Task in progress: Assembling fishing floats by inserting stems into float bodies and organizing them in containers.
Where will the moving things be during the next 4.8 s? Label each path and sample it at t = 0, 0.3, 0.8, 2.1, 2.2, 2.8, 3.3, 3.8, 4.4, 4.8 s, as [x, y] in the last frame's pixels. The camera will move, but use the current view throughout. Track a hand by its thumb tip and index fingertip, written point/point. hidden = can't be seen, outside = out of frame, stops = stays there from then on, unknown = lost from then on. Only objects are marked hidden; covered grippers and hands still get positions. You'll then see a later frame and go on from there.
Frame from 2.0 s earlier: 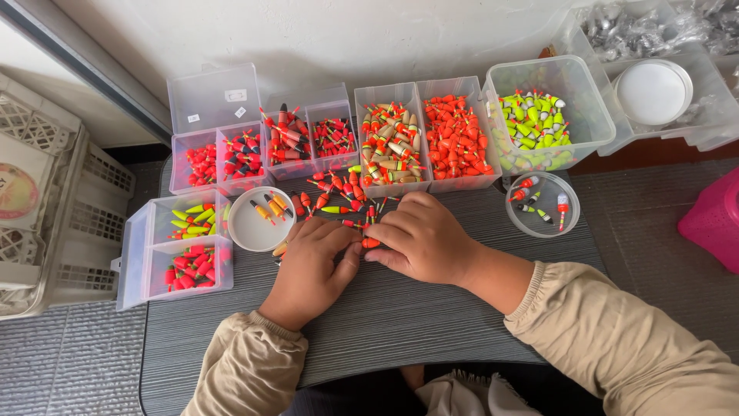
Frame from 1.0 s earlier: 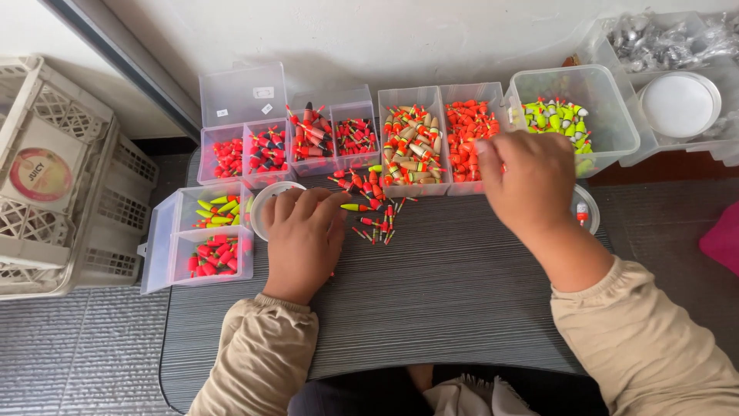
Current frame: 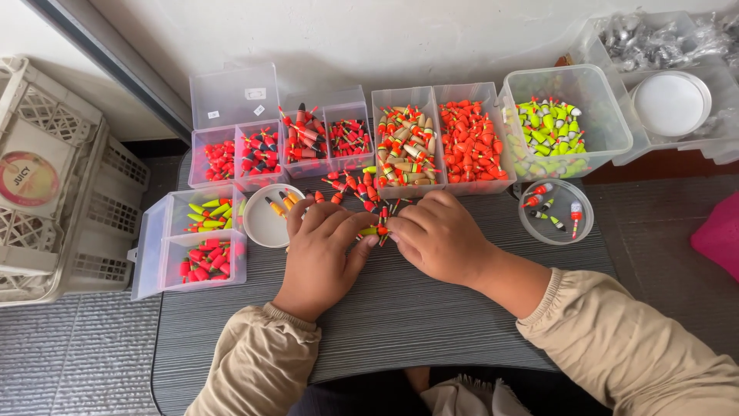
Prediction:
long salmon float with black tip: hidden hidden hidden hidden hidden [305, 286] [305, 286] [352, 277] [379, 219] [372, 207]
left hand: [376, 233]/[373, 223] [376, 230]/[371, 227] [376, 238]/[374, 226] [375, 236]/[374, 227] [375, 236]/[373, 225] [231, 206]/[239, 197] [293, 293]/[312, 277] [358, 269]/[346, 271] [366, 222]/[368, 227] [358, 217]/[358, 224]
right hand: [393, 231]/[389, 225] [395, 232]/[390, 228] [394, 231]/[394, 230] [392, 232]/[391, 233] [392, 233]/[390, 233] [391, 233]/[389, 224] [388, 235]/[385, 230] [384, 247]/[379, 228] [393, 219]/[395, 211] [384, 320]/[389, 308]

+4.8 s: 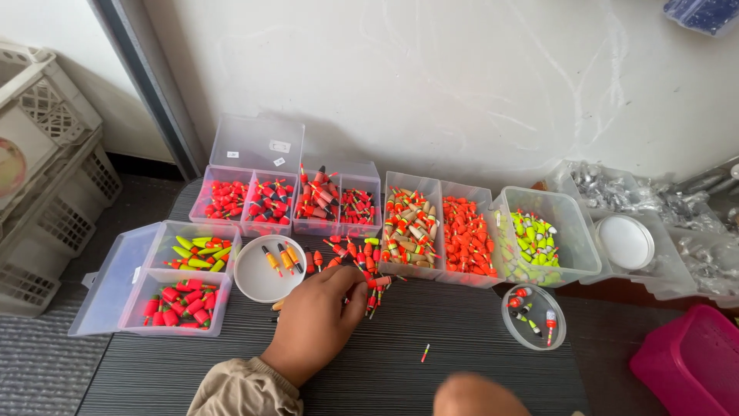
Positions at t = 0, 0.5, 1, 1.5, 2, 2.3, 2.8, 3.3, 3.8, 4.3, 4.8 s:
long salmon float with black tip: [381, 282] [384, 289] [385, 291] [388, 309] [389, 303] [392, 302] [393, 308] hidden hidden hidden hidden
left hand: [360, 288]/[358, 295] [362, 295]/[365, 295] [364, 296]/[367, 293] [372, 308]/[371, 313] [370, 306]/[366, 314] [369, 307]/[366, 314] [366, 307]/[376, 303] [323, 253]/[328, 242] [251, 235]/[241, 200] [280, 242]/[286, 220] [372, 294]/[364, 294]

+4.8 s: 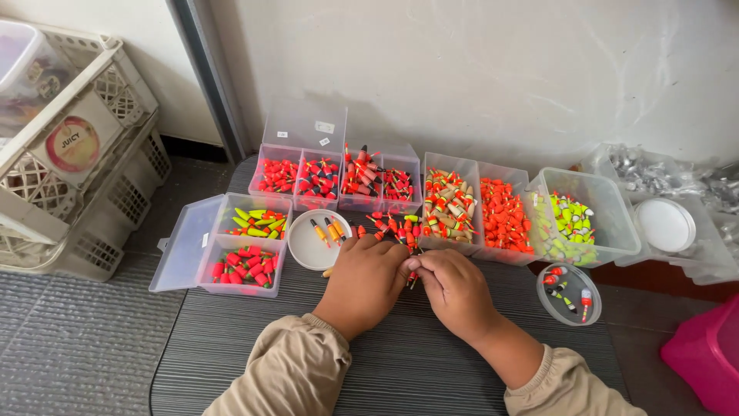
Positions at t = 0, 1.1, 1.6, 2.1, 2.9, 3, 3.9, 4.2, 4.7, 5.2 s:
small red and black float: [412, 273] [415, 261] [414, 258] [411, 257] [413, 257] [410, 257] [410, 263] [410, 265] [410, 250] [409, 253]
left hand: [414, 263]/[404, 264] [408, 259]/[405, 255] [410, 259]/[409, 255] [405, 254]/[403, 252] [404, 258]/[403, 251] [404, 257]/[401, 252] [396, 254]/[397, 246] [404, 256]/[396, 255] [405, 253]/[403, 250] [406, 253]/[407, 249]
right hand: [416, 266]/[412, 262] [422, 262]/[416, 262] [422, 260]/[416, 262] [419, 261]/[414, 259] [418, 260]/[413, 258] [418, 262]/[414, 259] [400, 278]/[403, 269] [404, 269]/[407, 263] [417, 258]/[414, 252] [415, 260]/[411, 259]

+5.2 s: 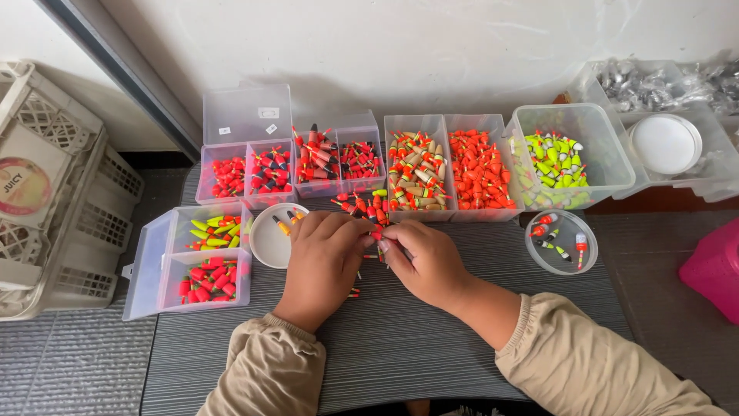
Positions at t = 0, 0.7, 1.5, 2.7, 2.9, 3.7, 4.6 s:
left hand: [370, 236]/[372, 231] [368, 235]/[368, 232] [368, 236]/[368, 233] [369, 238]/[367, 236] [369, 238]/[371, 235] [369, 237]/[369, 234] [312, 209]/[314, 197]
right hand: [385, 240]/[382, 240] [386, 237]/[382, 238] [383, 240]/[379, 237] [380, 243]/[378, 241] [380, 242]/[379, 240] [382, 241]/[378, 239] [341, 219]/[344, 219]

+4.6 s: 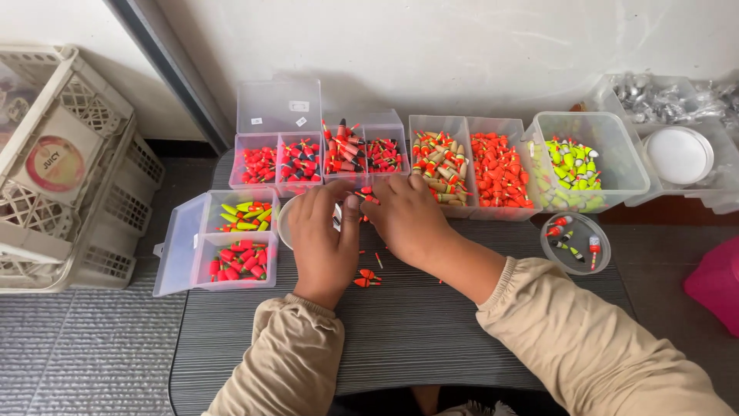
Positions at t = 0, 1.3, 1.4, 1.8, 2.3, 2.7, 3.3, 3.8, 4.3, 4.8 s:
orange oval fishing float: [361, 282] [404, 252] [403, 251] [401, 247] [403, 243] [403, 241] [407, 242] [404, 241] [458, 190] hidden
left hand: [349, 196]/[351, 185] [422, 250]/[415, 254] [423, 252]/[414, 248] [414, 244]/[408, 242] [417, 247]/[414, 237] [414, 243]/[413, 234] [413, 240]/[411, 232] [417, 244]/[413, 232] [401, 233]/[401, 225] [391, 242]/[401, 232]
right hand: [369, 210]/[372, 210] [433, 253]/[430, 246] [432, 253]/[428, 245] [430, 249]/[428, 241] [429, 247]/[427, 240] [427, 241]/[429, 228] [431, 236]/[422, 238] [430, 237]/[422, 237] [473, 202]/[471, 197] [436, 240]/[423, 232]

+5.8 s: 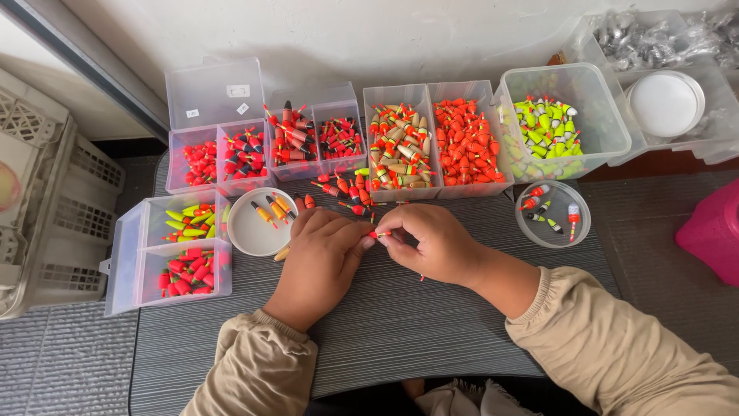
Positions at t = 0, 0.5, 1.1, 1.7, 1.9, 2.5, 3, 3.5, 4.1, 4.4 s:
small red fishing float: [373, 235] [372, 234] [373, 232] [373, 231] [373, 232] [373, 230] [373, 230] [372, 206] hidden hidden
small orange fishing float: hidden hidden hidden hidden hidden hidden hidden [336, 278] [319, 286] [360, 250]
left hand: [372, 237]/[372, 233] [373, 237]/[368, 230] [367, 230]/[364, 231] [368, 231]/[365, 228] [369, 232]/[364, 229] [371, 232]/[366, 226] [368, 230]/[363, 226] [352, 218]/[345, 200] [295, 206]/[304, 188] [329, 210]/[335, 198]
right hand: [382, 235]/[378, 233] [386, 232]/[382, 229] [386, 234]/[380, 229] [386, 232]/[379, 227] [384, 233]/[379, 228] [384, 232]/[379, 228] [385, 231]/[377, 226] [382, 210]/[377, 202] [326, 290]/[330, 276] [363, 255]/[368, 245]

